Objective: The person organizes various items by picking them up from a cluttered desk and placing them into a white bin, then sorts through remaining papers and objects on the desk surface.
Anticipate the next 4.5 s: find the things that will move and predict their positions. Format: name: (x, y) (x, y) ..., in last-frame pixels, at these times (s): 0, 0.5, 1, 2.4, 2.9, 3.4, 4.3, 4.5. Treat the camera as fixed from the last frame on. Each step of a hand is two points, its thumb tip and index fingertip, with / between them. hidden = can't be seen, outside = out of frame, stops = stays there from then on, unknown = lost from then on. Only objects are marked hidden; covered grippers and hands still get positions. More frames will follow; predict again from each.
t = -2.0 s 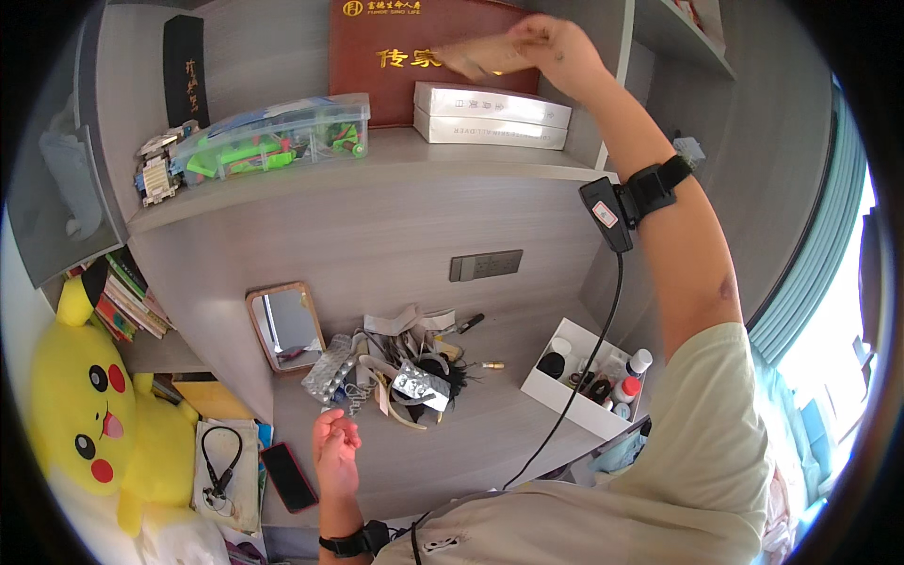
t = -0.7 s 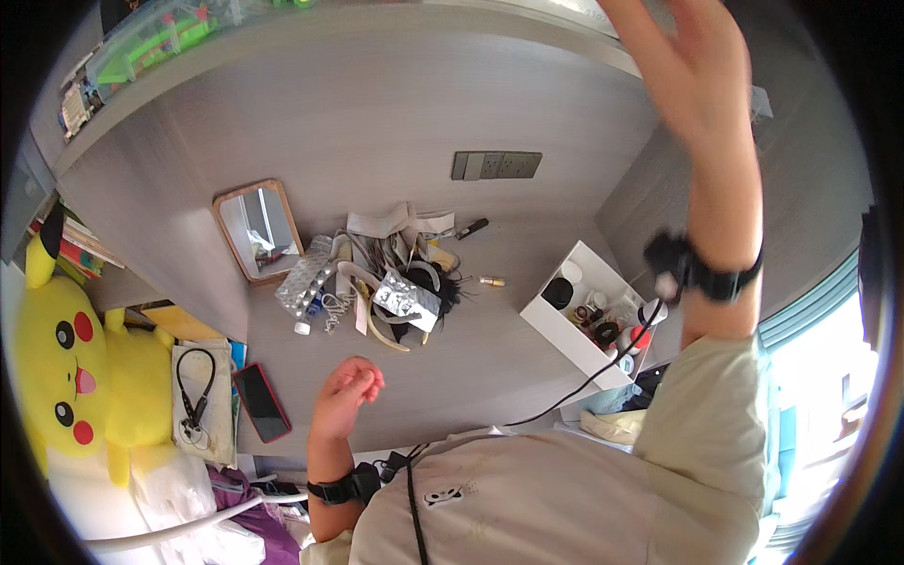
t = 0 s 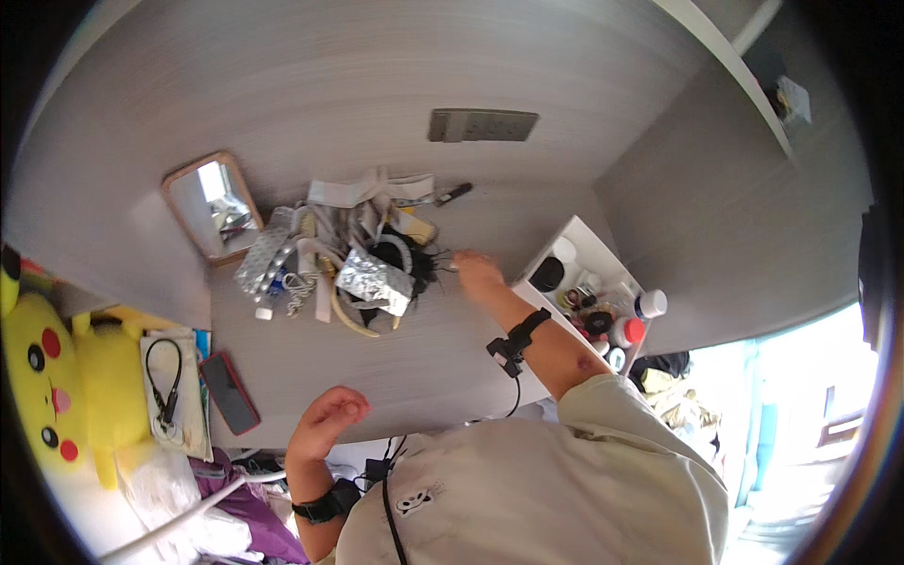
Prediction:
small gold and white tube: (460, 267) (590, 266) hidden hidden hidden hidden hidden hidden
yellow and grey headbands: (360, 287) (360, 287) (360, 287) (366, 279) (394, 291) (400, 290) (381, 304) (382, 305)
silver foil blister pack: (374, 281) (374, 281) (374, 281) (391, 305) (431, 370) stops
left hand: (355, 409)/(362, 408) (390, 367)/(395, 367) (385, 368)/(390, 369) (356, 314)/(352, 307) (367, 319)/(373, 308) (372, 319)/(364, 305) (337, 336)/(351, 311) (336, 335)/(349, 312)
right hand: (463, 271)/(459, 264) (580, 271)/(585, 257) (577, 278)/(579, 271) (410, 274)/(408, 258) (417, 300)/(418, 274) (435, 297)/(435, 269) (439, 336)/(432, 307) (435, 345)/(426, 307)

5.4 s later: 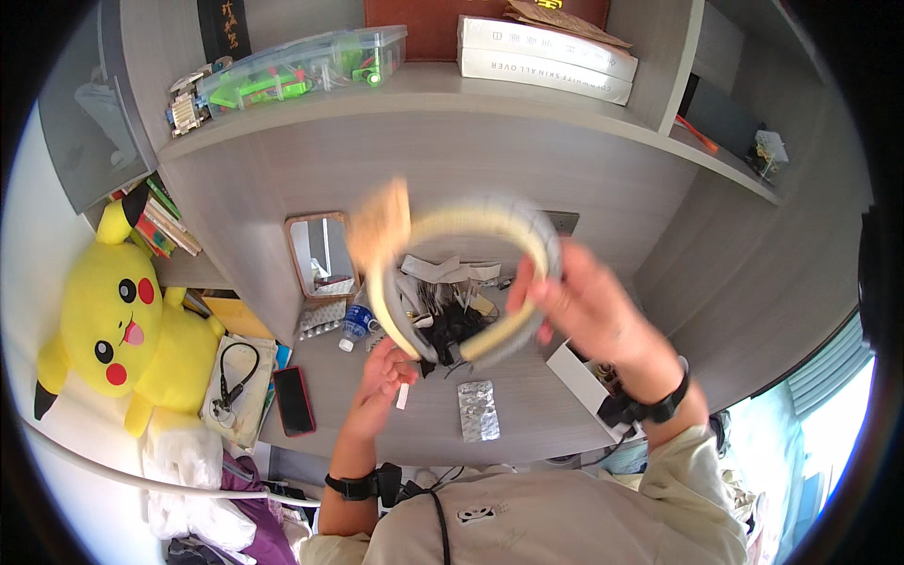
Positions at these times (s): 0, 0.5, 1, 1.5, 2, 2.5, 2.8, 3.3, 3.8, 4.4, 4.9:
yellow and grey headbands: (459, 254) (308, 3) (318, 25) hidden hidden hidden hidden hidden hidden hidden hidden
bunch of pale strip packets: (404, 330) (404, 330) (404, 330) (404, 330) (404, 330) (409, 328) (417, 368) (436, 371) (422, 387) (397, 403) (377, 442)
left hand: (394, 384)/(400, 334) (404, 407)/(405, 368) (368, 425)/(373, 389) (376, 407)/(383, 392) (403, 374)/(393, 360) (387, 362)/(384, 343) (407, 378)/(406, 362) (442, 379)/(450, 370) (410, 358)/(436, 351) (387, 385)/(388, 368) (371, 416)/(373, 405)
right hand: (524, 308)/(519, 302) outside outside/(375, 16) (375, 114)/(392, 112) (478, 378)/(479, 372) (433, 349)/(424, 304) (429, 372)/(416, 328) (451, 338)/(440, 323) (443, 405)/(421, 391) (434, 349)/(426, 335) (444, 279)/(442, 273)

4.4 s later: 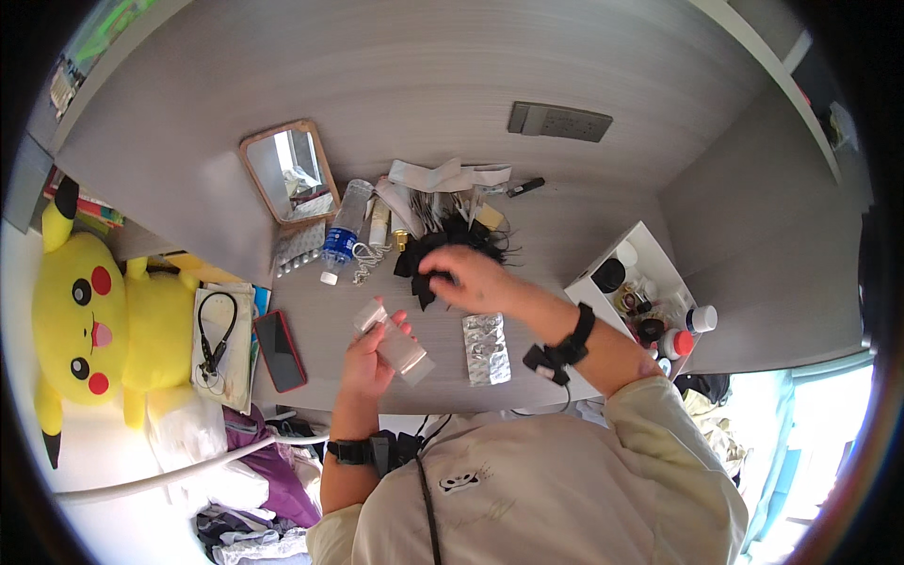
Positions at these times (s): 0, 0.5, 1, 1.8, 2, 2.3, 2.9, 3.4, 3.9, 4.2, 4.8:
bunch of pale strip packets: (394, 342) (374, 391) (374, 305) (418, 314) (403, 324) (379, 361) (373, 336) (409, 279) (416, 312) (428, 319) (429, 306)
left hand: (380, 328)/(380, 305) (365, 368)/(367, 351) (381, 295)/(379, 269) (395, 291)/(415, 269) (398, 301)/(403, 280) (387, 353)/(394, 321) (384, 327)/(388, 301) (435, 292)/(423, 244) (419, 293)/(407, 261) (379, 290)/(426, 267) (433, 297)/(431, 278)
right hand: (434, 284)/(423, 267) (443, 185)/(439, 178) (427, 309)/(427, 295) (415, 311)/(422, 287) (415, 301)/(415, 282) (447, 199)/(454, 180) (462, 203)/(458, 190) (470, 285)/(465, 262) (460, 297)/(455, 266) (441, 317)/(439, 285) (446, 291)/(438, 266)

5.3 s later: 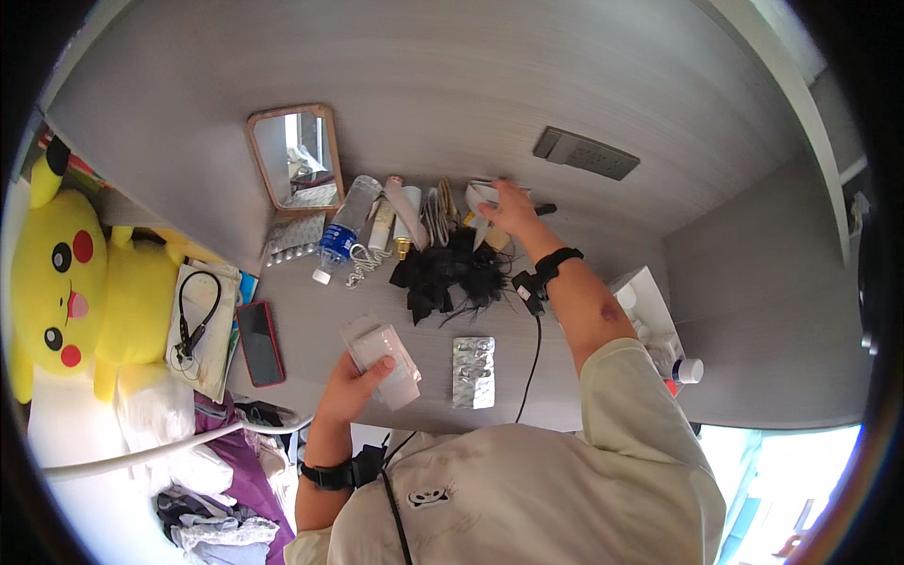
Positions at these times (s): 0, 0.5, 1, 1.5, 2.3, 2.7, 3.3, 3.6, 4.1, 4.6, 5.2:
bunch of pale strip packets: (383, 362) (371, 366) (426, 328) (426, 344) (363, 388) (359, 402) (403, 314) (420, 332) (382, 353) (347, 391) (348, 362)
left hand: (388, 359)/(385, 343) (374, 357)/(370, 338) (424, 319)/(426, 288) (406, 340)/(420, 311) (351, 371)/(345, 353) (351, 388)/(348, 371) (398, 309)/(391, 287) (386, 309)/(422, 289) (387, 349)/(382, 322) (346, 389)/(335, 365) (351, 368)/(342, 324)
right hand: (483, 202)/(494, 184) (489, 192)/(494, 190) (437, 326)/(445, 289) (427, 342)/(439, 295) (433, 200)/(452, 183) (439, 196)/(458, 166) (446, 289)/(429, 264) (441, 319)/(438, 283) (402, 339)/(392, 318) (401, 244)/(402, 220) (454, 306)/(433, 276)

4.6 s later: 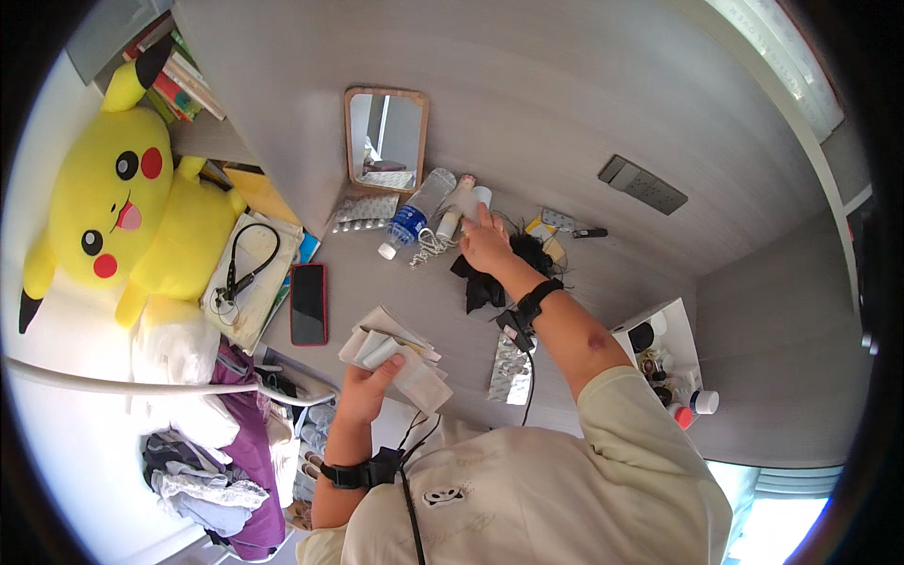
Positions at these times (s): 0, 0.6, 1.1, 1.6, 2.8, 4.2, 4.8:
bunch of pale strip packets: (395, 360) (414, 325) (493, 309) (524, 333) (488, 334) outside outside
left hand: (396, 357)/(388, 334) (418, 330)/(415, 290) (491, 337)/(490, 285) (530, 374)/(536, 311) (496, 326)/(470, 262) (696, 27)/outside outside
right hand: (465, 239)/(469, 217) (525, 288)/(514, 258) (508, 374)/(543, 284) (526, 383)/(560, 307) (487, 380)/(539, 291) outside outside

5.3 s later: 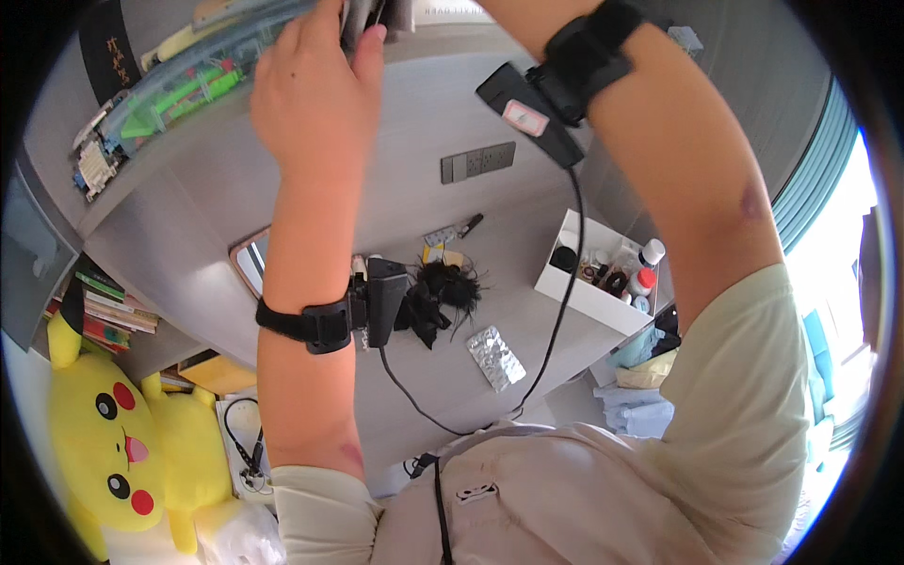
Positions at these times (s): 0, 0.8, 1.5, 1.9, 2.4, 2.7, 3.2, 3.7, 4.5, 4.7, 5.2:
white bottle with gold pump: (387, 271) (387, 271) (385, 273) (376, 272) (611, 221) (604, 244) (608, 248) (597, 236) stops
clear water bottle with blue label: (345, 304) (345, 304) (345, 304) (345, 304) (345, 304) (345, 304) (345, 304) (345, 304) (345, 301) (343, 275) (329, 249)
left hand: (389, 28)/outside (391, 340)/(387, 320) (433, 420)/(432, 419) (398, 417)/(400, 415) (431, 371)/(434, 369) (442, 365)/(444, 363) (444, 364)/(445, 361) (362, 353)/(353, 346) (356, 332)/(339, 329) (354, 329)/(338, 321) (382, 344)/(375, 340)
right hand: outside (525, 182)/(517, 157) (396, 294)/(384, 292) (385, 285)/(374, 274) (591, 226)/(606, 215) (595, 248)/(608, 235) (590, 249)/(602, 241) (424, 295)/(409, 278) (366, 305)/(338, 299) (360, 291)/(336, 266) (329, 265)/(332, 244)

